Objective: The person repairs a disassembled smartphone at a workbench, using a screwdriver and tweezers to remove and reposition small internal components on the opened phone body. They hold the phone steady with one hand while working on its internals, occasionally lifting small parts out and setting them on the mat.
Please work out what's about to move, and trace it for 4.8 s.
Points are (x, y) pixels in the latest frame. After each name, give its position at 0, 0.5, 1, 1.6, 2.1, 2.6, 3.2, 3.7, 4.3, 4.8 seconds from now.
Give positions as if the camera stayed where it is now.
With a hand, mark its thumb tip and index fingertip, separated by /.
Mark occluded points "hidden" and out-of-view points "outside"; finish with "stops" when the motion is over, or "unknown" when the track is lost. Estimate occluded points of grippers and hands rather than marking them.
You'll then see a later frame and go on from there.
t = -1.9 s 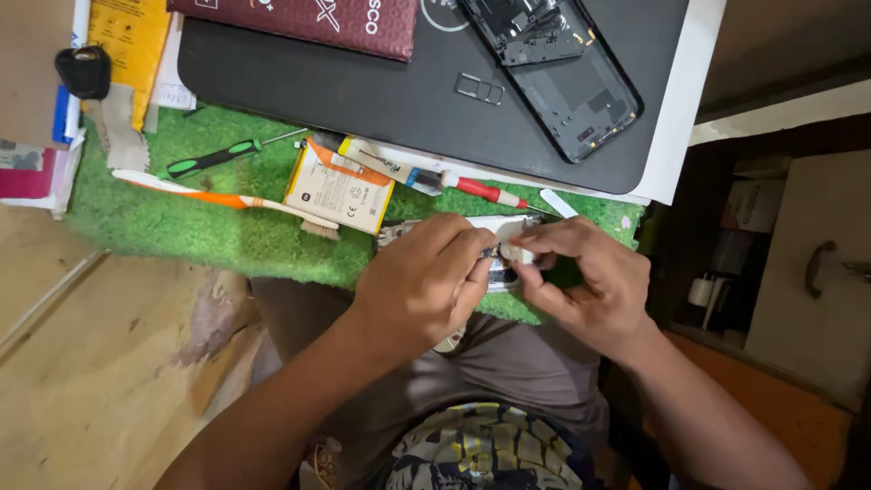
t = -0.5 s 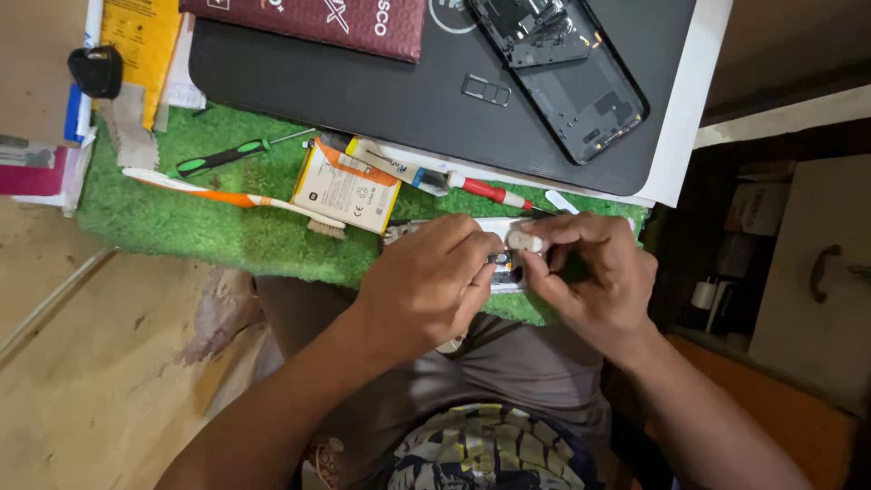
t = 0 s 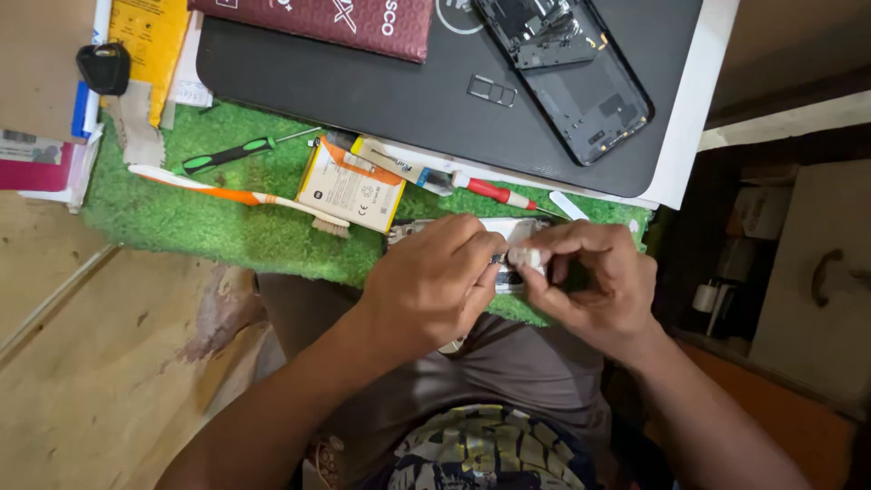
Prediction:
right hand: (525, 275)/(561, 241) (523, 278)/(560, 240) (531, 259)/(576, 228) (527, 281)/(574, 235) (520, 284)/(562, 247) (536, 283)/(584, 244) (524, 276)/(559, 242) (524, 272)/(545, 243) (518, 276)/(550, 249) (527, 269)/(564, 244)

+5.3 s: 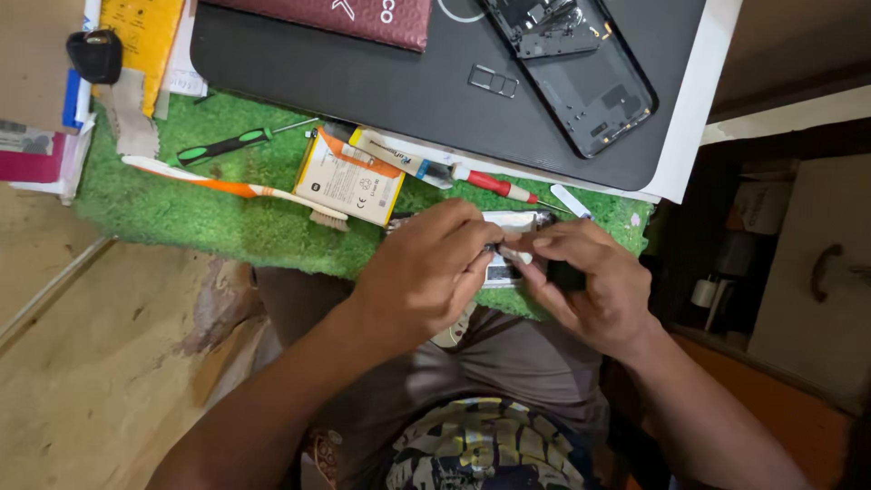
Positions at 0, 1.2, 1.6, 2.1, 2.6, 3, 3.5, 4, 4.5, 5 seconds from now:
small white eraser: (516, 255) (518, 256) (519, 258) (517, 252) (524, 253) (547, 235) (543, 238) (520, 252) (518, 260) (506, 266)
right hand: (517, 261)/(545, 238) (516, 271)/(531, 252) (510, 270)/(545, 248) (514, 261)/(555, 250) (517, 268)/(564, 249) (547, 251)/(583, 219) (542, 250)/(555, 228) (525, 261)/(529, 242) (521, 271)/(531, 255) (510, 280)/(518, 269)

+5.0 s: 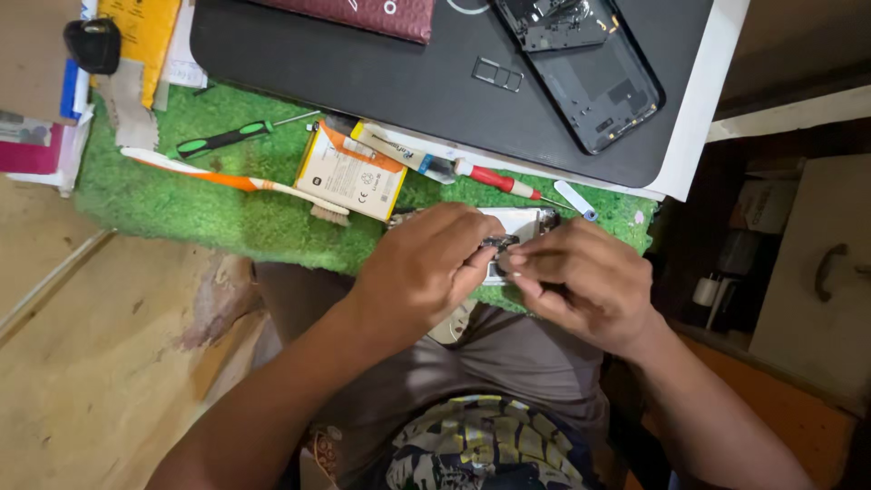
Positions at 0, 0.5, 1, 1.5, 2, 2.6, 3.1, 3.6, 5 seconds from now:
small white eraser: (508, 263) (513, 249) (516, 251) (511, 248) (520, 248) (518, 249) (607, 211) hidden (598, 197)
flat metal blade with blue end: (574, 200) (574, 200) (574, 200) (574, 200) (574, 200) (574, 200) (574, 200) (562, 190) (527, 246)
left hand: (489, 256)/(494, 231) (491, 262)/(502, 236) (490, 260)/(499, 230) (492, 260)/(502, 227) (490, 260)/(502, 231) (490, 262)/(502, 230) (491, 260)/(503, 234) (486, 266)/(497, 240) (488, 273)/(499, 248)
right hand: (512, 277)/(520, 266) (512, 265)/(523, 250) (516, 261)/(525, 249) (519, 265)/(533, 253) (519, 264)/(534, 260) (518, 266)/(535, 258) (614, 227)/(628, 220) (583, 206)/(585, 180) (517, 269)/(531, 273)

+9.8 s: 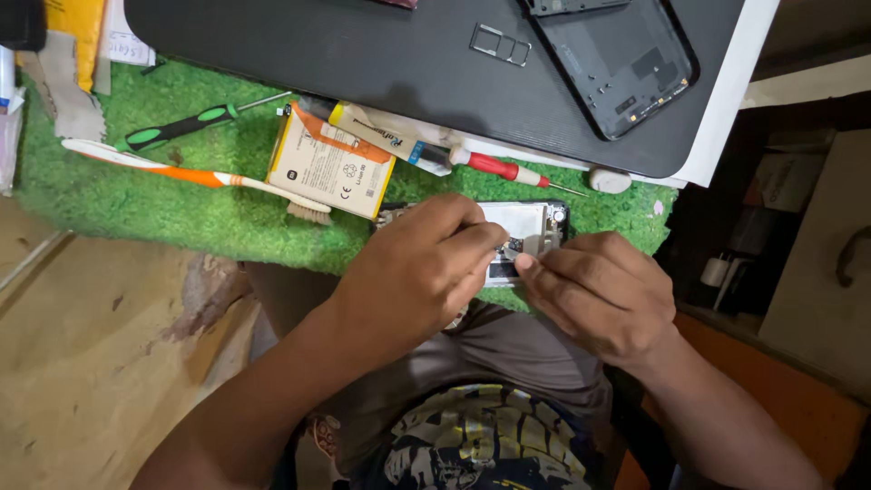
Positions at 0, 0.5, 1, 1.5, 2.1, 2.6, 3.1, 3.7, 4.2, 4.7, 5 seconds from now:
small black circuit board: (510, 245) (510, 244) (510, 245) (508, 246) (507, 245) (508, 247) (510, 246) (503, 239) (490, 222) (477, 202) (500, 218)
flat metal blade with blue end: (532, 245) (531, 243) (532, 244) (530, 244) (528, 243) (523, 246) (523, 245) hidden hidden (518, 187) (514, 189)
left hand: (486, 264)/(503, 240) (487, 265)/(502, 237) (486, 268)/(500, 237) (487, 266)/(499, 239) (485, 266)/(500, 237) (484, 267)/(501, 234) (483, 266)/(497, 237) (482, 257)/(498, 228) (524, 485)/outside (464, 238)/(464, 232) (489, 255)/(489, 244)
right hand: (518, 261)/(536, 267) (516, 256)/(535, 268) (516, 255)/(535, 268) (514, 257)/(532, 266) (515, 259)/(528, 261) (521, 252)/(536, 254) (522, 252)/(536, 256) (579, 196)/(594, 197) (581, 208)/(588, 200) (558, 175)/(561, 167) (536, 267)/(574, 202)

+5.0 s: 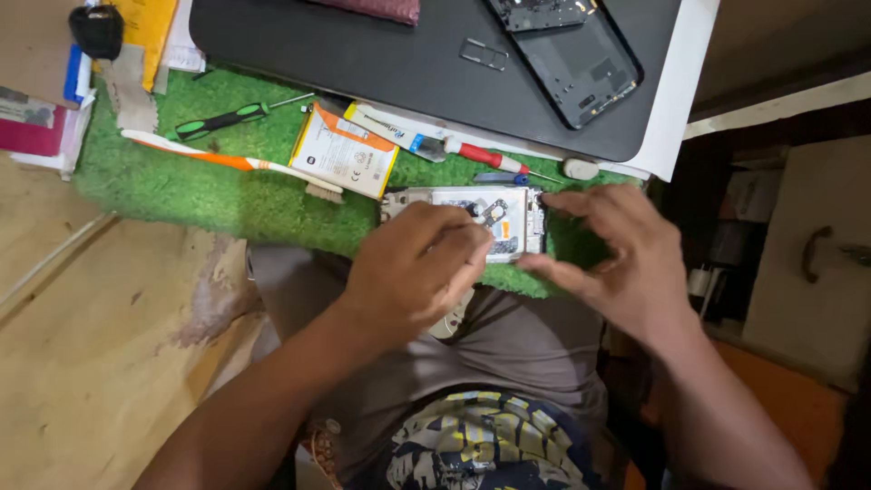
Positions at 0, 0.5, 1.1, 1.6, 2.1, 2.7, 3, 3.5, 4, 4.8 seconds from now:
small black circuit board: (490, 214) (522, 237) (525, 231) stops
left hand: (481, 249)/(480, 235) (517, 271)/(524, 247) (512, 265)/(517, 240) (498, 264)/(498, 211) (497, 267)/(497, 222) (496, 267)/(498, 222) (496, 266)/(496, 221) (498, 268)/(500, 220) (498, 265)/(502, 221) (484, 264)/(524, 231)
right hand: (525, 266)/(557, 206) (528, 279)/(545, 196) (524, 265)/(539, 188) (523, 252)/(533, 194) (528, 259)/(536, 201) (529, 260)/(538, 203) (532, 259)/(539, 206) (533, 257)/(541, 208) (527, 255)/(533, 205) (537, 261)/(529, 205)

